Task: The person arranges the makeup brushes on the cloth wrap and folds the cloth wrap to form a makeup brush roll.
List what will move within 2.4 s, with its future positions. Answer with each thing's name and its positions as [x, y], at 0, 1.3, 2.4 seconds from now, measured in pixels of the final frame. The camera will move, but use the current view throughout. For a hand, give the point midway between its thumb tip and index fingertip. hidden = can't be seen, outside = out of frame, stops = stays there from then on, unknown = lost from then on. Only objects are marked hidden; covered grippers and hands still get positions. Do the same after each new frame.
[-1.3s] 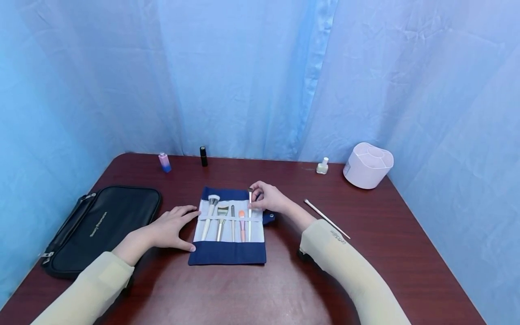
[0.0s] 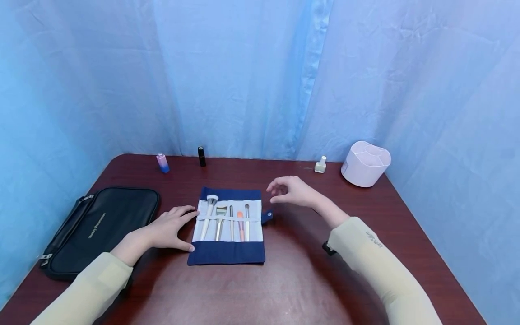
slim white makeup brush with pale tip: hidden [325, 218] [305, 200]
right hand: [274, 195] [314, 205] [298, 186]

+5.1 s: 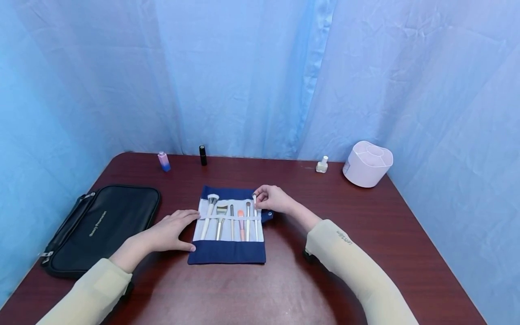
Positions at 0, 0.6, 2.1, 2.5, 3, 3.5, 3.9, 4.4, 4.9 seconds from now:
navy cloth brush wrap: [229, 226] [229, 226] [237, 228] [249, 228] [260, 232] [259, 233] [257, 234] [255, 232] [257, 230]
slim white makeup brush with pale tip: [256, 218] [255, 222] [264, 221] [272, 216] [275, 210] [275, 212] [274, 213] [270, 210] [263, 206]
slim white makeup brush with brown tip: [248, 221] [248, 221] [257, 222] [267, 218] [272, 213] [271, 216] [271, 216] [268, 213] [262, 210]
right hand: [258, 201] [260, 204] [272, 233] [285, 227] [295, 217] [297, 216] [292, 231] [290, 232] [290, 223]

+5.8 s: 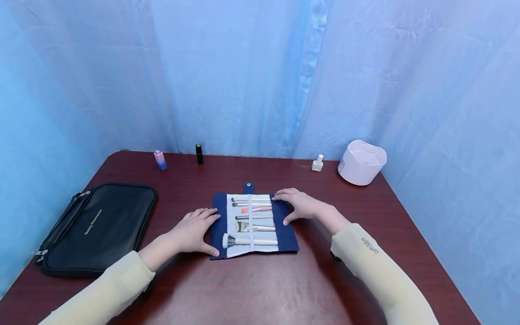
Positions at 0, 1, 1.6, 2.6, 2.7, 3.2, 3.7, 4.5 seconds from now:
navy cloth brush wrap: [253, 224] [251, 222] [251, 216] [251, 215] [251, 214] [250, 214] [251, 214] [250, 208]
left hand: [226, 233] [218, 249] [220, 218] [232, 228] [231, 228] [227, 224] [223, 218] [224, 201]
right hand: [281, 210] [291, 243] [289, 215] [284, 212] [284, 215] [286, 222] [287, 213] [280, 197]

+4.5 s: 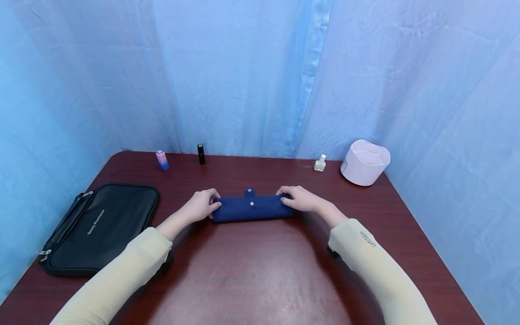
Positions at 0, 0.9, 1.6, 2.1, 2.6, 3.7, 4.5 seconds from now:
navy cloth brush wrap: [252, 209] [254, 213] [256, 217] [256, 218] [255, 218] [253, 221] [251, 220]
left hand: [226, 202] [228, 207] [249, 218] [248, 219] [248, 219] [247, 216] [244, 214]
right hand: [282, 197] [282, 204] [275, 203] [263, 197] [262, 198] [260, 213] [257, 214]

